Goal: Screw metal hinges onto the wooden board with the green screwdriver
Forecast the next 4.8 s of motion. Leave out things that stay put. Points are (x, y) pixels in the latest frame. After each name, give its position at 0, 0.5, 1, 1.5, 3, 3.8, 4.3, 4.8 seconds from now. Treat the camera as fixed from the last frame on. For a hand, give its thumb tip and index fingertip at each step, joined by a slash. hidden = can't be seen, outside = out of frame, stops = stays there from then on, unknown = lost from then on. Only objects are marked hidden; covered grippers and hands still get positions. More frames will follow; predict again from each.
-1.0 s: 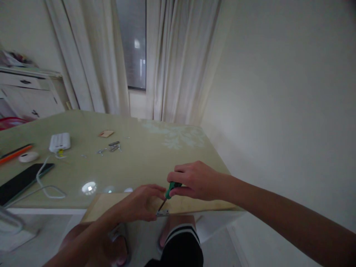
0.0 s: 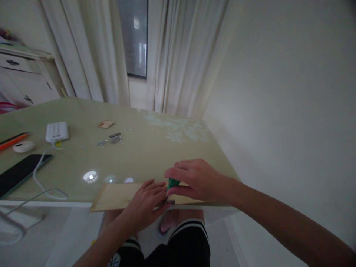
right hand: (169, 192)/(166, 180) (173, 187)/(165, 166) (175, 193)/(170, 174) (170, 191)/(172, 172) (175, 182)/(180, 170) (174, 183)/(171, 169) (173, 187)/(169, 170) (176, 185)/(170, 172)

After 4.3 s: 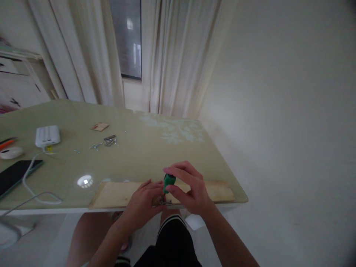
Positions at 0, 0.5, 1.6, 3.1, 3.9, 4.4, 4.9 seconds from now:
right hand: (168, 187)/(164, 171) (171, 186)/(165, 173) (172, 187)/(171, 175) (171, 191)/(161, 174) (169, 197)/(166, 177) (171, 194)/(166, 177) (167, 192)/(166, 176)

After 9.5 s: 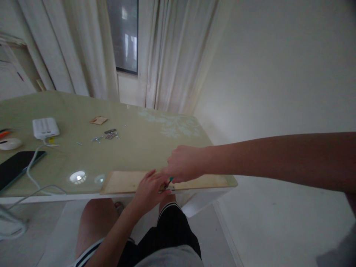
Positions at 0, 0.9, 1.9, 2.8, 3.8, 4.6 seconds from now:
green screwdriver: (170, 180) (169, 175) (171, 176) (195, 175) (183, 181) (189, 179)
small metal screw: hidden hidden hidden (73, 150) (77, 148) (162, 163)
left hand: (168, 190)/(170, 183) (167, 191)/(166, 187) (167, 190)/(169, 184) (149, 164)/(149, 155) (71, 150)/(73, 152) (157, 168)/(156, 169)
right hand: (171, 179)/(173, 177) (173, 169)/(171, 167) (171, 178)/(175, 169) (198, 180)/(198, 180) (186, 188)/(188, 183) (192, 186)/(194, 182)

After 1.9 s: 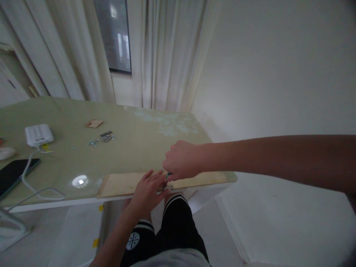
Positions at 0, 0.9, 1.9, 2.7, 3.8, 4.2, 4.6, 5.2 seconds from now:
green screwdriver: (167, 176) (193, 173) (181, 180) (187, 177) (202, 175) (200, 173) (193, 172) (183, 168)
small metal screw: hidden (66, 156) (72, 153) (157, 164) (173, 183) (173, 182) (174, 182) hidden
left hand: (166, 189)/(168, 183) (147, 165)/(146, 155) (67, 155)/(69, 157) (153, 168)/(153, 169) (172, 185)/(174, 186) (173, 187)/(174, 185) (174, 186)/(174, 186) (174, 190)/(176, 180)
right hand: (167, 178)/(172, 168) (197, 178)/(197, 177) (185, 186)/(187, 181) (191, 184)/(193, 179) (206, 179)/(211, 176) (204, 166)/(206, 167) (190, 167)/(194, 167) (185, 165)/(183, 161)

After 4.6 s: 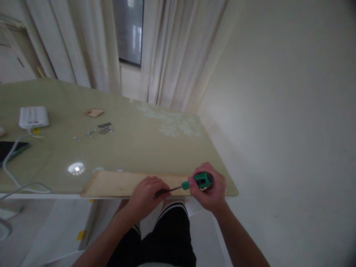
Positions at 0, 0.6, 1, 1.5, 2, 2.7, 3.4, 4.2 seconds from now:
green screwdriver: (192, 184) (181, 179) (175, 180) (174, 179) (178, 177) (178, 177) (176, 177) (180, 178)
left hand: (168, 192)/(168, 192) (167, 197)/(171, 186) stops
right hand: (189, 177)/(194, 178) (184, 175)/(182, 170) (182, 182)/(173, 174) (172, 178)/(182, 169) (180, 178)/(188, 169) (179, 181)/(182, 162) (174, 175)/(183, 163) (179, 179)/(191, 167)

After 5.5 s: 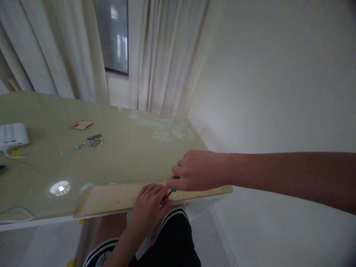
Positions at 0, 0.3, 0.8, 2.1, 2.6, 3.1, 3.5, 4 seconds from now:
green screwdriver: (173, 190) (178, 183) (178, 182) (175, 184) (175, 181) (176, 180) (175, 181) (174, 184)
right hand: (179, 187)/(176, 180) (180, 187)/(178, 173) (179, 185)/(176, 170) (171, 186)/(178, 172) (174, 187)/(175, 170) (180, 184)/(176, 169) (176, 184)/(176, 169) (175, 188)/(174, 171)

